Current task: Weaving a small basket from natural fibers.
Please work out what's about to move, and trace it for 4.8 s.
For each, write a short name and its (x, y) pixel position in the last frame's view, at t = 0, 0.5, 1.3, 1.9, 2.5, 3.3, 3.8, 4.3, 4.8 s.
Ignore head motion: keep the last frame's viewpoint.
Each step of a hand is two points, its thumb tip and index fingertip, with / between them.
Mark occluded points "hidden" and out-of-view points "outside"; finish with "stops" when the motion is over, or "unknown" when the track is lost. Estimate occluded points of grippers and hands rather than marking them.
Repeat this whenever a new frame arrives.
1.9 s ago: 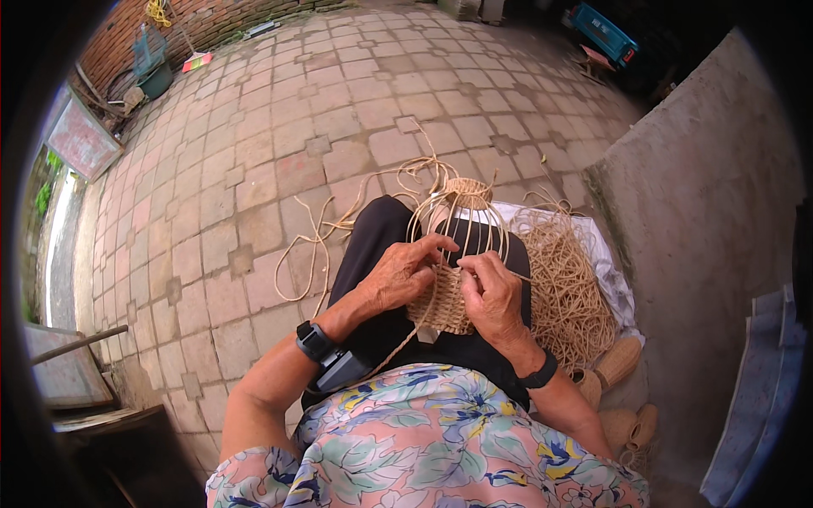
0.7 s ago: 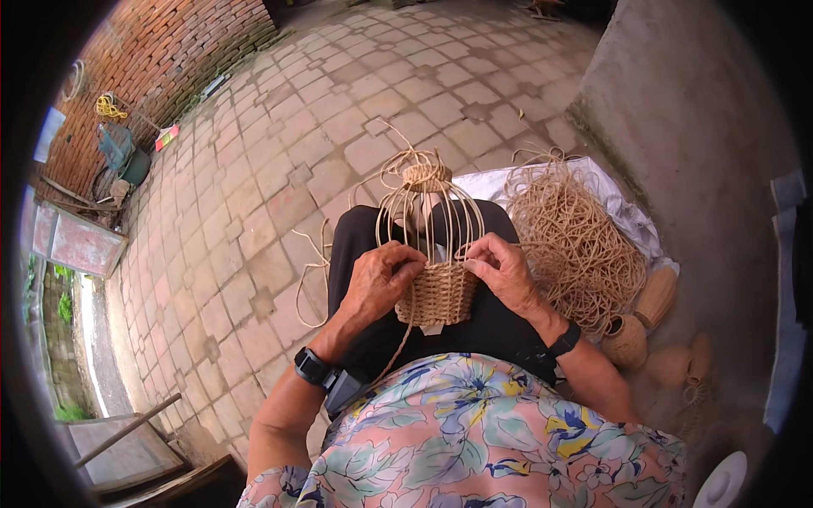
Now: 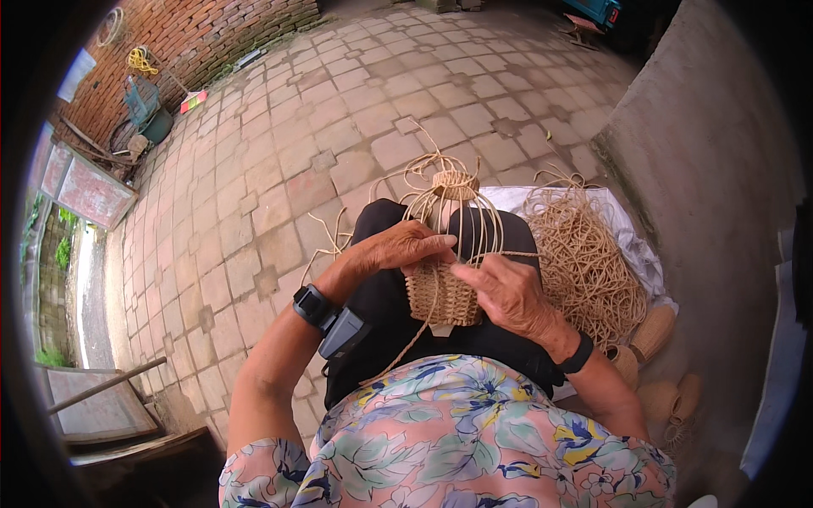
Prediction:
left hand: (454, 238)/(448, 263) (456, 236)/(451, 265) (452, 263)/(448, 259) (459, 270)/(453, 261) (427, 262)/(440, 256) (428, 259)/(447, 246) (440, 272)/(450, 269) (440, 273)/(448, 274) (448, 246)/(449, 271)
right hand: (482, 287)/(463, 271) (493, 266)/(486, 268) (468, 225)/(466, 211) (500, 256)/(491, 250) (500, 256)/(494, 254) (504, 255)/(498, 254) (502, 257)/(496, 254) (513, 255)/(518, 245) (481, 276)/(482, 274)

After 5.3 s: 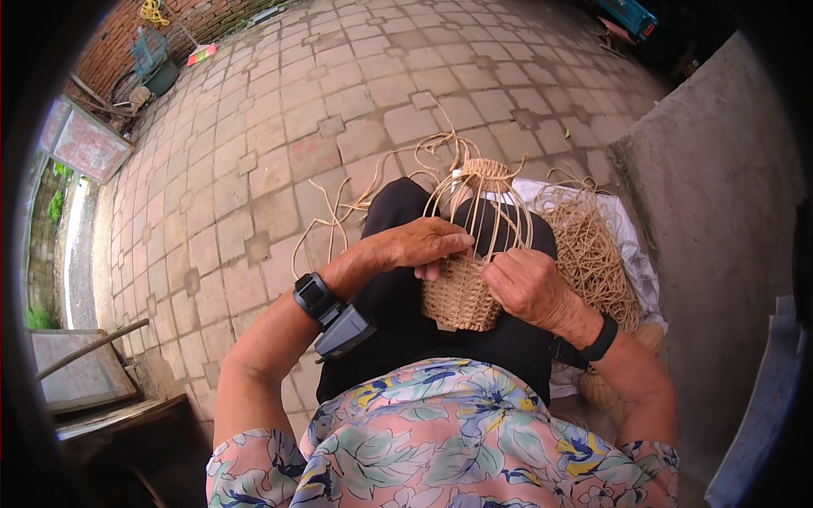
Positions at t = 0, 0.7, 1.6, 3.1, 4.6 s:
right hand: (495, 278)/(503, 281) (534, 263)/(535, 252) (518, 245)/(527, 259) (537, 275)/(539, 293) (523, 270)/(527, 276)

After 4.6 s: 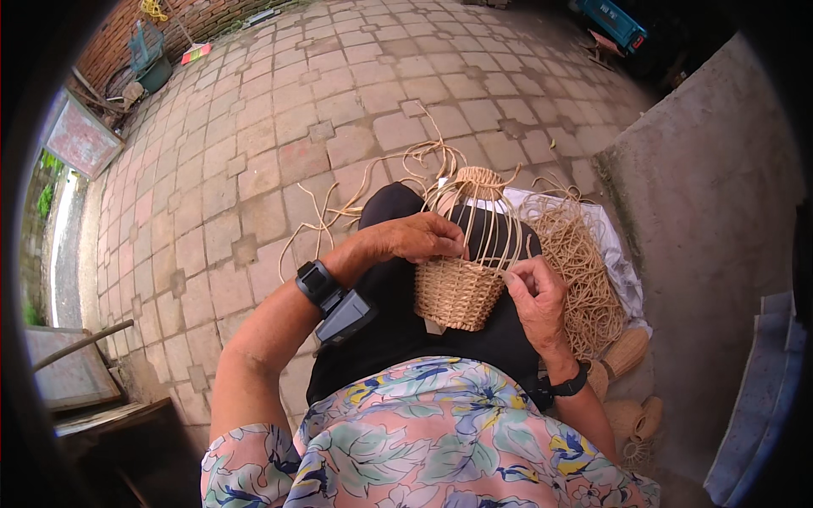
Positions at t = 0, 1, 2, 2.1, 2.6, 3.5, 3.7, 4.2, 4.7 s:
left hand: (460, 256)/(465, 260) (452, 271)/(445, 265) (450, 282)/(474, 261) (445, 278)/(470, 257) (457, 279)/(450, 269) (441, 261)/(443, 252) (441, 262)/(441, 256) (436, 258)/(445, 247) (434, 250)/(463, 227)
right hand: (512, 271)/(516, 277) (501, 275)/(497, 290) (509, 273)/(516, 276) (508, 275)/(515, 273) (508, 279)/(518, 276) (485, 286)/(491, 284) (486, 285)/(493, 286) (477, 275)/(478, 269) (477, 273)/(472, 261)

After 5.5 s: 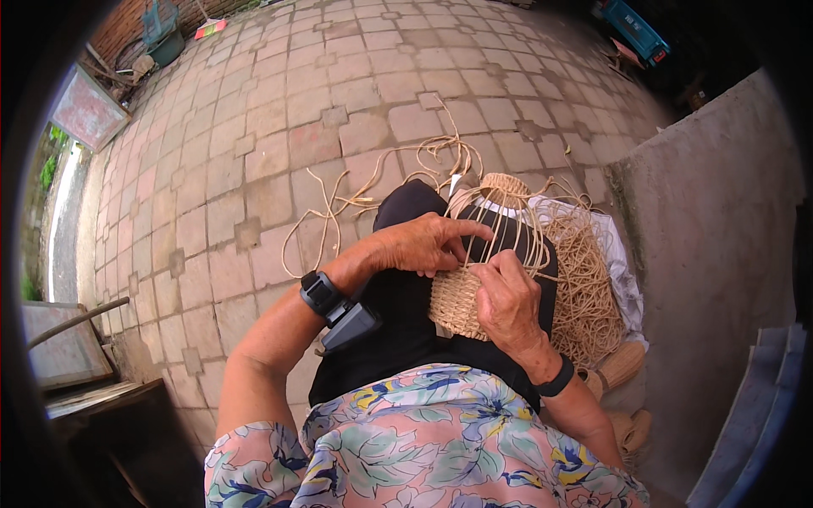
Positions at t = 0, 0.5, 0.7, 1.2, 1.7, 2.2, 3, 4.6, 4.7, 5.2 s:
left hand: (456, 265)/(488, 239) (456, 259)/(488, 240) (456, 258)/(488, 241) (460, 260)/(492, 241) (458, 265)/(491, 242) (461, 254)/(491, 242) (466, 252)/(490, 246) (462, 268)/(460, 272) (461, 268)/(460, 273) (472, 265)/(463, 273)
right hand: (487, 284)/(482, 274) (485, 280)/(482, 275) (486, 280)/(481, 273) (494, 279)/(489, 264) (487, 276)/(488, 267) (480, 273)/(483, 265) (495, 270)/(490, 254) (509, 267)/(501, 258) (509, 268)/(498, 259) (521, 293)/(527, 298)

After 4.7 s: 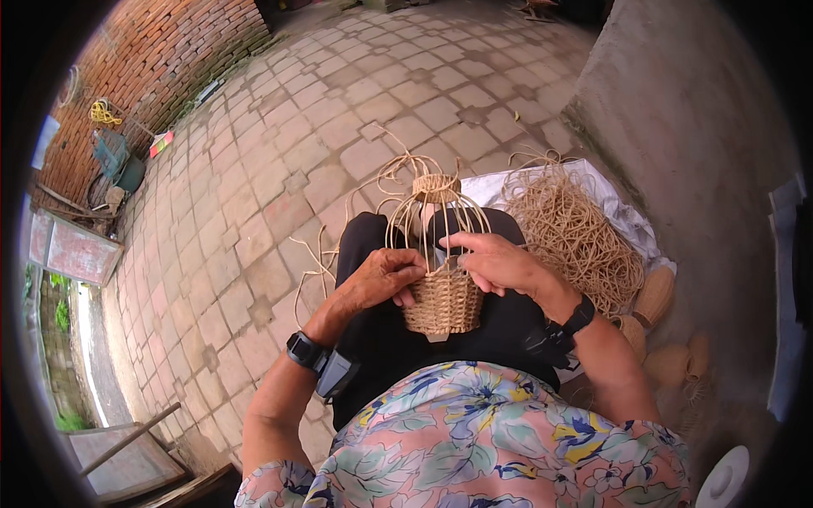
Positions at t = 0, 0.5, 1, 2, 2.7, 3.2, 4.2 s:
left hand: (422, 271)/(425, 276) (427, 264)/(426, 274) (424, 264)/(420, 276) (421, 267)/(417, 279) (404, 271)/(408, 270) (383, 251)/(388, 243) (429, 269)/(432, 264)
right hand: (461, 253)/(452, 250) (483, 272)/(495, 274) (485, 276)/(490, 242) (476, 268)/(486, 265) (490, 267)/(503, 271) (491, 264)/(502, 269) (506, 201)/(509, 213)

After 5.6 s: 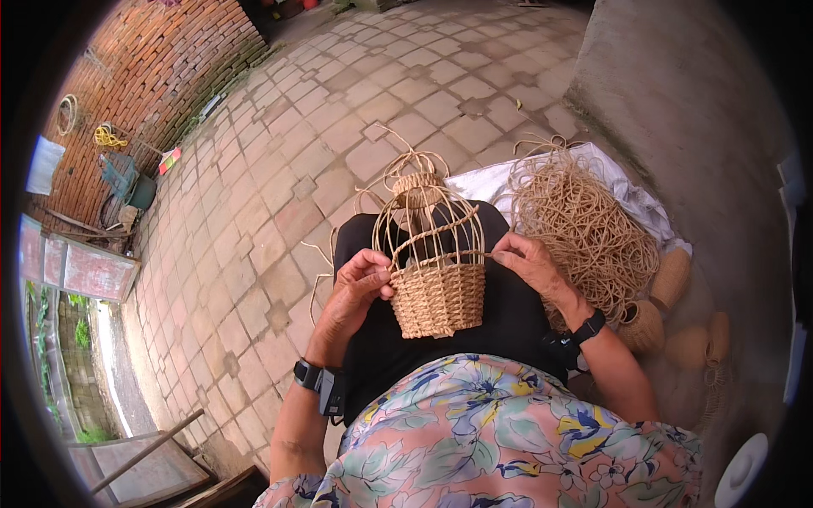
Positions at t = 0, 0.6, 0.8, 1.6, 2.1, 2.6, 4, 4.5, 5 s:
small woven fiber basket: (433, 265) (418, 255) (422, 260) (428, 262) (430, 260) (427, 260) (437, 262) (434, 265) (432, 258)
left hand: (386, 270)/(385, 263) (398, 262)/(398, 257) (412, 271)/(413, 264) (414, 268)/(410, 260) (420, 269)/(420, 270) (410, 270)/(411, 273) (406, 261)/(407, 266) (406, 278)/(405, 270) (451, 274)/(461, 249)
right hand: (497, 256)/(497, 255) (482, 263)/(478, 250) (442, 254)/(427, 254) (447, 251)/(449, 233) (459, 228)/(460, 227) (462, 248)/(462, 227) (486, 225)/(479, 222) (482, 258)/(486, 269) (493, 235)/(494, 237)

